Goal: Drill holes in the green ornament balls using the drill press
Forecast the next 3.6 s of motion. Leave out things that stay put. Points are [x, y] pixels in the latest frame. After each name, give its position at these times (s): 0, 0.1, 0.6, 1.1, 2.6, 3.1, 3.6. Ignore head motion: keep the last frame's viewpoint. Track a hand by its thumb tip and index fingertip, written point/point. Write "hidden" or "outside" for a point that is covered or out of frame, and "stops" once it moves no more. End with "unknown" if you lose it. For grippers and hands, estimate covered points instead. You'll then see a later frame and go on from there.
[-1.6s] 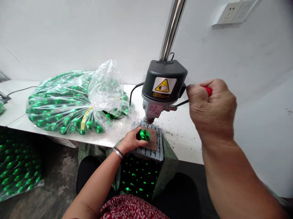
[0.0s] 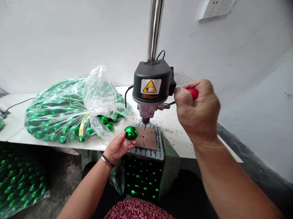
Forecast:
drill press lever with red knob: [191, 94] [191, 94] [192, 95] [192, 96] [192, 97] [191, 83] [192, 107]
shiny green ornament ball: [131, 133] [131, 133] [136, 133] [137, 131] [142, 134] [144, 134] [144, 135]
left hand: [128, 131]/[133, 131] [130, 132]/[132, 132] [140, 137]/[138, 127] [139, 131]/[137, 125] [145, 139]/[143, 130] [147, 140]/[145, 130] [147, 140]/[144, 130]
right hand: [178, 88]/[182, 93] [177, 89]/[182, 93] [178, 88]/[182, 93] [179, 88]/[181, 94] [179, 89]/[182, 95] [179, 77]/[185, 86] [179, 102]/[183, 107]

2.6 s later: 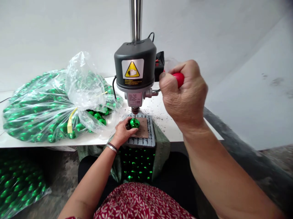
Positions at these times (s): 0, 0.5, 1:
drill press lever with red knob: [177, 80] [177, 64] [177, 91]
right hand: [164, 72]/[168, 79] [164, 58]/[171, 68] [164, 87]/[169, 91]

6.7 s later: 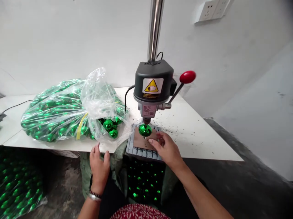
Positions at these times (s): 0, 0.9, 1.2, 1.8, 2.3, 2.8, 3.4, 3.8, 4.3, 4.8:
shiny green ornament ball: [145, 130] [149, 147] hidden hidden hidden hidden hidden hidden hidden hidden
shiny green ornament ball: hidden hidden hidden hidden [122, 132] [133, 140] [141, 133] [144, 135] [143, 134] [143, 132]
left hand: [107, 153]/[101, 144] [126, 170]/[128, 162] [129, 172]/[132, 164] [122, 154]/[124, 147] [126, 135]/[122, 129] [136, 139]/[132, 133] [144, 138]/[140, 128] [146, 141]/[144, 128] [146, 140]/[144, 129] [145, 134]/[144, 128]
right hand: [150, 140]/[155, 134] [144, 153]/[148, 139] unknown

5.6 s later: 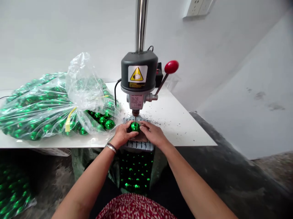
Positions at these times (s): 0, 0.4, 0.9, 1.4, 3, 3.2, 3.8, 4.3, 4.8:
drill press lever with red knob: [171, 67] [171, 67] [171, 67] [167, 68] [174, 78] [173, 79] [173, 78] [174, 79] [173, 83]
right hand: [141, 126]/[139, 122] [167, 80]/[165, 77] [151, 68]/[154, 80] [160, 53]/[164, 73] [169, 67]/[169, 78] [168, 67]/[169, 78] [167, 68]/[168, 77] [168, 67]/[171, 77] [167, 74]/[170, 81]

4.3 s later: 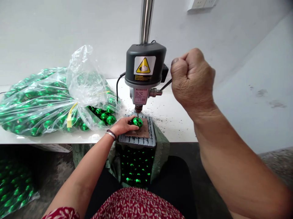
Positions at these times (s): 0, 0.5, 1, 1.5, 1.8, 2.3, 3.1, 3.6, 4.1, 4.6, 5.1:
drill press lever with red knob: [181, 71] [181, 76] [182, 89] [180, 98] [177, 106] [179, 104] [185, 74] [184, 78] [182, 77] [183, 76] [184, 78]
shiny green ornament ball: hidden hidden hidden hidden hidden hidden hidden [115, 123] [129, 123] [134, 122] [134, 124]
left hand: [139, 128]/[138, 118] [138, 130]/[137, 118] [138, 130]/[137, 118] [139, 130]/[137, 118] [139, 130]/[138, 119] [139, 130]/[138, 119] [120, 125]/[120, 119] [117, 128]/[116, 117] [131, 123]/[129, 116] [136, 126]/[134, 118] [136, 130]/[136, 119]
right hand: [176, 59]/[178, 69] [175, 66]/[178, 74] [171, 81]/[176, 89] [170, 89]/[171, 98] [168, 96]/[169, 104] [167, 93]/[169, 100] [173, 68]/[175, 78] [171, 69]/[174, 79] [171, 69]/[175, 79] [170, 69]/[176, 78] [172, 70]/[177, 80]

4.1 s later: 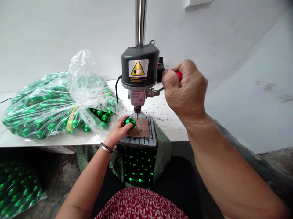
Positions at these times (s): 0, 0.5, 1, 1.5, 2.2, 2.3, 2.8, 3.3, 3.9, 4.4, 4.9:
drill press lever with red knob: [177, 77] [178, 77] [179, 79] [178, 80] [176, 100] [175, 103] [172, 112] [181, 73] [180, 73] [179, 73] [178, 73]
shiny green ornament ball: [130, 123] [134, 123] [134, 124] [138, 125] [138, 125] [138, 125] [138, 124] [139, 143] hidden hidden hidden
shiny green ornament ball: hidden hidden hidden hidden hidden hidden hidden hidden [115, 119] [130, 125] [133, 125]
left hand: [131, 123]/[130, 117] [137, 126]/[134, 119] [137, 130]/[136, 119] [139, 131]/[141, 119] [140, 131]/[139, 118] [140, 131]/[140, 119] [140, 131]/[140, 120] [131, 138]/[131, 125] [117, 123]/[115, 115] [130, 123]/[132, 122] [136, 130]/[135, 119]
right hand: [165, 70]/[170, 79] [165, 70]/[172, 78] [166, 71]/[172, 80] [165, 72]/[171, 81] [165, 93]/[167, 99] [165, 96]/[167, 102] [163, 102]/[165, 105] [167, 69]/[168, 77] [169, 67]/[171, 77] [166, 68]/[173, 76] [164, 68]/[173, 75]

